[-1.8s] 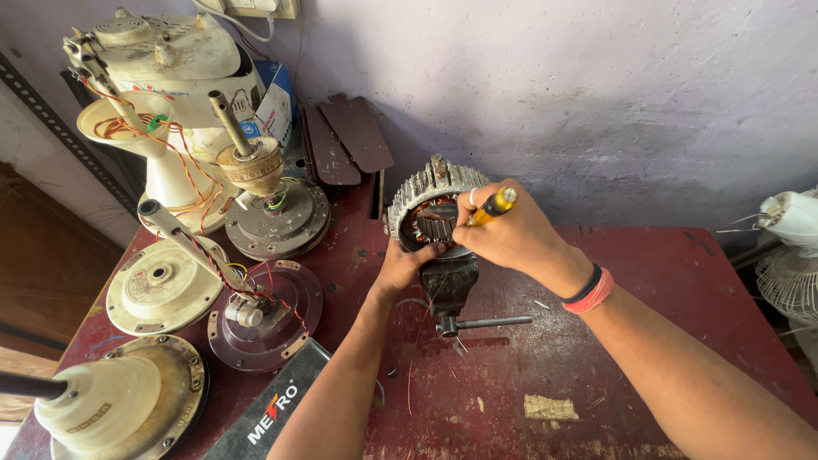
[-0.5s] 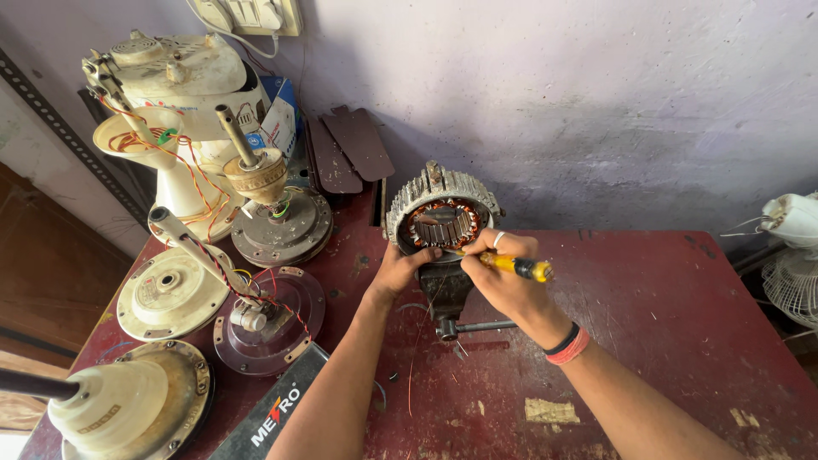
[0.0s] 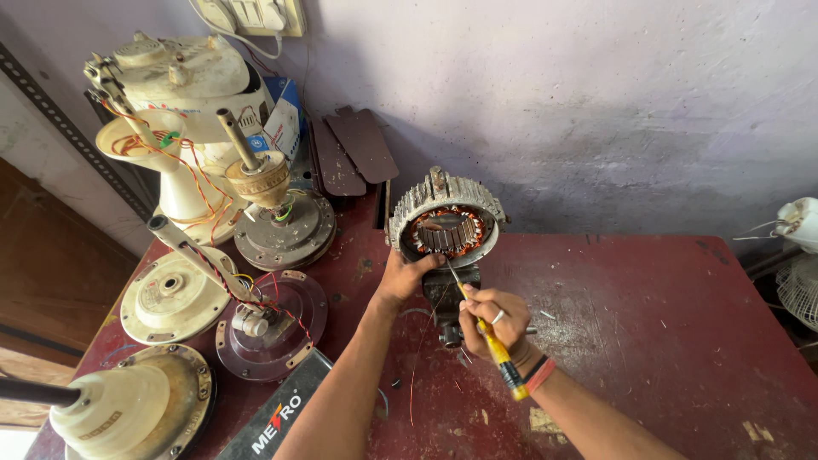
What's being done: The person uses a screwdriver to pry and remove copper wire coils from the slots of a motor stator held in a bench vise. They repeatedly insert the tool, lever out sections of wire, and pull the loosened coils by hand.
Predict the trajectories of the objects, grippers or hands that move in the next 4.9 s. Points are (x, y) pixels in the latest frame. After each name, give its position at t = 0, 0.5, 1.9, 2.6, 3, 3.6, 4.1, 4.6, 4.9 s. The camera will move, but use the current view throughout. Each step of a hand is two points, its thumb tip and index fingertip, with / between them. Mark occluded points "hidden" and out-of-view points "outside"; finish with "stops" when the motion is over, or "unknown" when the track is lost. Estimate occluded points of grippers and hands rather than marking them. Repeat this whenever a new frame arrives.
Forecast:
yellow and black screwdriver: (491, 339) (602, 371) (494, 141) (463, 129) (458, 127) (453, 137) (456, 165) (578, 213) (554, 407)
right hand: (464, 301)/(471, 309) (557, 335)/(561, 329) (463, 176)/(469, 179) (447, 174)/(452, 168) (446, 173)/(447, 165) (442, 180)/(444, 171) (448, 195)/(449, 191) (563, 208)/(569, 211) (535, 421)/(544, 415)

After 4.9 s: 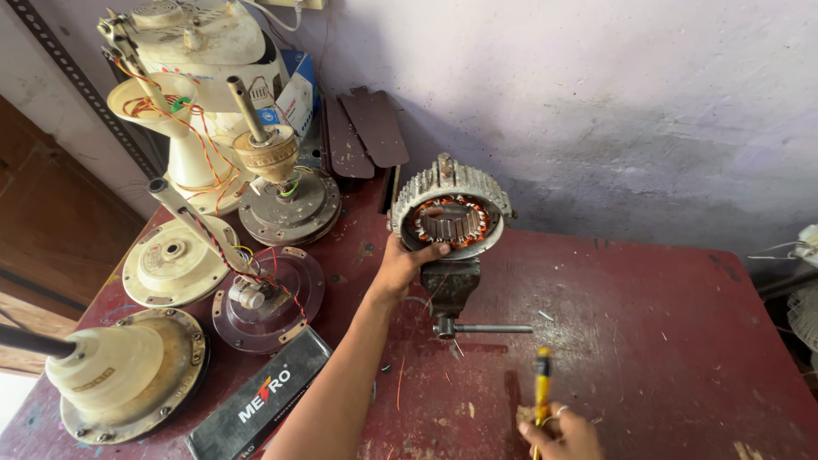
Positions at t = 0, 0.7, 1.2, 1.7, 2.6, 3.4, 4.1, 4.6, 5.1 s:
yellow and black screwdriver: (541, 406) (485, 405) stops
thin copper wire strand: (435, 296) (435, 296) (435, 296) (447, 290) (426, 359) (420, 368) (444, 328) (462, 356) (445, 264)
left hand: (448, 250)/(439, 217) (434, 340)/(409, 317) (405, 394)/(393, 373) (448, 277)/(447, 271) (450, 287)/(440, 281) (392, 425)/(401, 402) (450, 285)/(462, 263) (451, 274)/(454, 255) (437, 252)/(432, 249)
right hand: (521, 419)/(530, 413) (455, 247)/(472, 198) (445, 249)/(448, 218) (446, 248)/(452, 216) (446, 245)/(454, 214) (452, 251)/(461, 215) (445, 348)/(445, 334) (476, 287)/(473, 292) (456, 236)/(461, 233)

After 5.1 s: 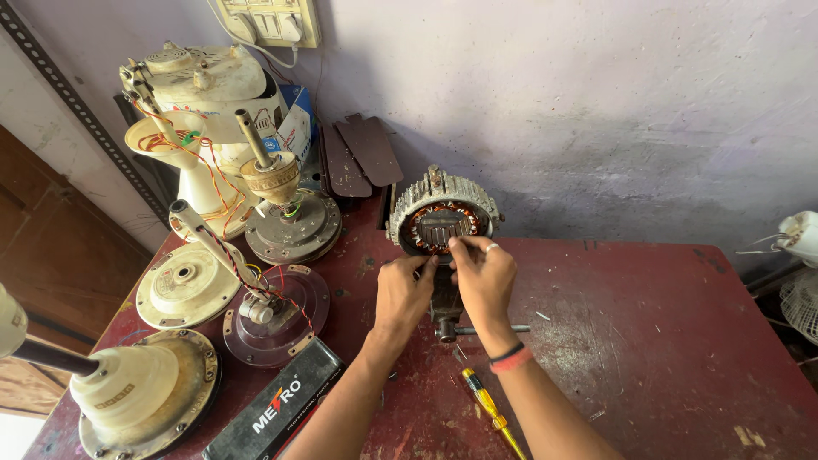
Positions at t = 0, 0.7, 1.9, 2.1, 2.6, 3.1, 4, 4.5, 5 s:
thin copper wire strand: (444, 268) (433, 371) (418, 372) (426, 354) (430, 356) (434, 357) (457, 291) (449, 305) (399, 318)
left hand: (435, 258)/(431, 256) (443, 255)/(433, 262) (398, 184)/(431, 206) (405, 183)/(434, 202) (423, 182)/(443, 215) (400, 201)/(407, 207) (446, 261)/(438, 230) stops
right hand: (452, 241)/(457, 239) (455, 275)/(456, 272) (449, 259)/(451, 252) (446, 268)/(450, 260) (454, 278)/(455, 272) (456, 286)/(455, 279) (459, 307)/(458, 300) (456, 362)/(451, 355) (478, 269)/(519, 223)

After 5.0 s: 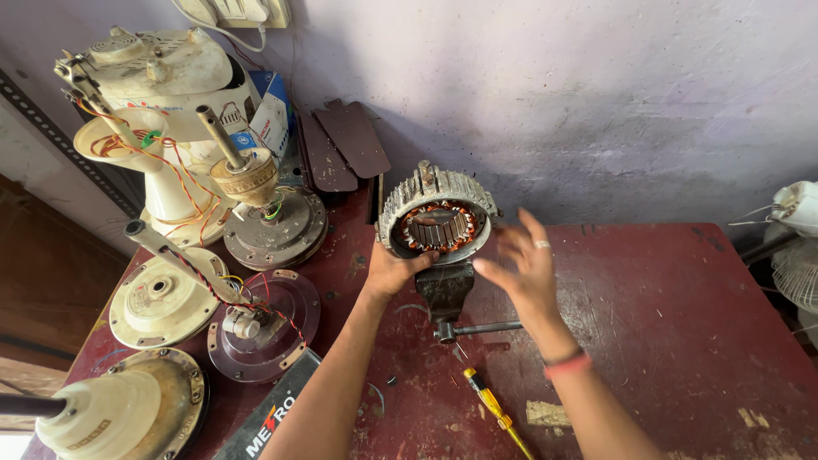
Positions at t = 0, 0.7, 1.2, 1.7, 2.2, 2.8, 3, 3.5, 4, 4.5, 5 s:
yellow and black screwdriver: (496, 411) (496, 411) (496, 411) (496, 411) (496, 411) (497, 404) (494, 402) (481, 399) (525, 380) (541, 271) (520, 257)
ribbed motor stator with copper coils: (436, 216) (436, 213) (435, 213) (433, 216) (425, 214) (435, 210) (430, 211) (429, 213) (432, 202) (437, 195) (437, 196)
dark metal bench vise: (445, 290) (445, 290) (445, 290) (445, 299) (473, 252) (473, 252) (473, 252) (460, 255) (460, 285) (454, 290) (454, 290)
left hand: (437, 259)/(428, 223) (436, 258)/(428, 225) (433, 257)/(426, 227) (427, 271)/(418, 237) (381, 249)/(365, 213) (475, 251)/(393, 224) (474, 254)/(387, 228) (463, 251)/(384, 233) (438, 252)/(392, 197) (448, 231)/(411, 193) (444, 234)/(427, 205)
right hand: (475, 265)/(515, 212) (441, 253)/(443, 219) (445, 260)/(452, 219) (447, 266)/(453, 235) (477, 344)/(488, 313) (494, 425)/(504, 410) (495, 423)/(501, 410) (486, 412)/(490, 405) (522, 390)/(523, 382) (534, 275)/(534, 260) (516, 252)/(516, 248)

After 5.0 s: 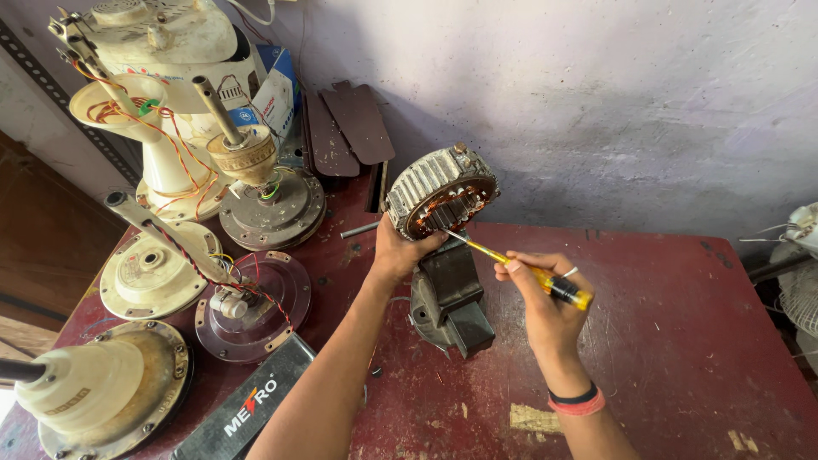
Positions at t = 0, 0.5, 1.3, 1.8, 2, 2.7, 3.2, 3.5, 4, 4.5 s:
yellow and black screwdriver: (521, 268) (523, 262) (524, 224) (519, 253) (513, 280) (528, 250) (500, 211) (486, 288) (509, 264) (505, 249)
right hand: (517, 263)/(518, 259) (526, 255)/(523, 255) (517, 211)/(517, 218) (519, 241)/(514, 249) (514, 275)/(511, 278) (527, 240)/(522, 242) (488, 211)/(490, 223) (466, 274)/(481, 292) (491, 252)/(497, 257) (490, 250)/(500, 245)

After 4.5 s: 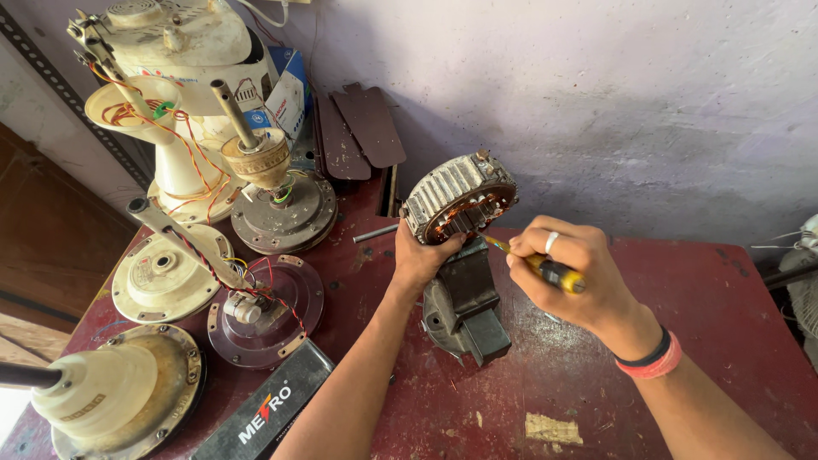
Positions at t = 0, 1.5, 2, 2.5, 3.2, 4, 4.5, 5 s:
yellow and black screwdriver: (534, 261) (549, 264) (542, 280) (536, 289) (550, 285) (545, 271) (526, 297) (535, 288)
left hand: (465, 237)/(437, 204) (463, 245)/(445, 213) (462, 246)/(451, 213) (465, 234)/(446, 209) (471, 238)/(455, 213) stops
right hand: (516, 261)/(526, 256) (544, 255)/(541, 258) (545, 273)/(541, 275) (540, 285)/(538, 285) (532, 280)/(538, 280) (558, 268)/(563, 270) (537, 296)/(539, 297) (548, 284)/(553, 292)

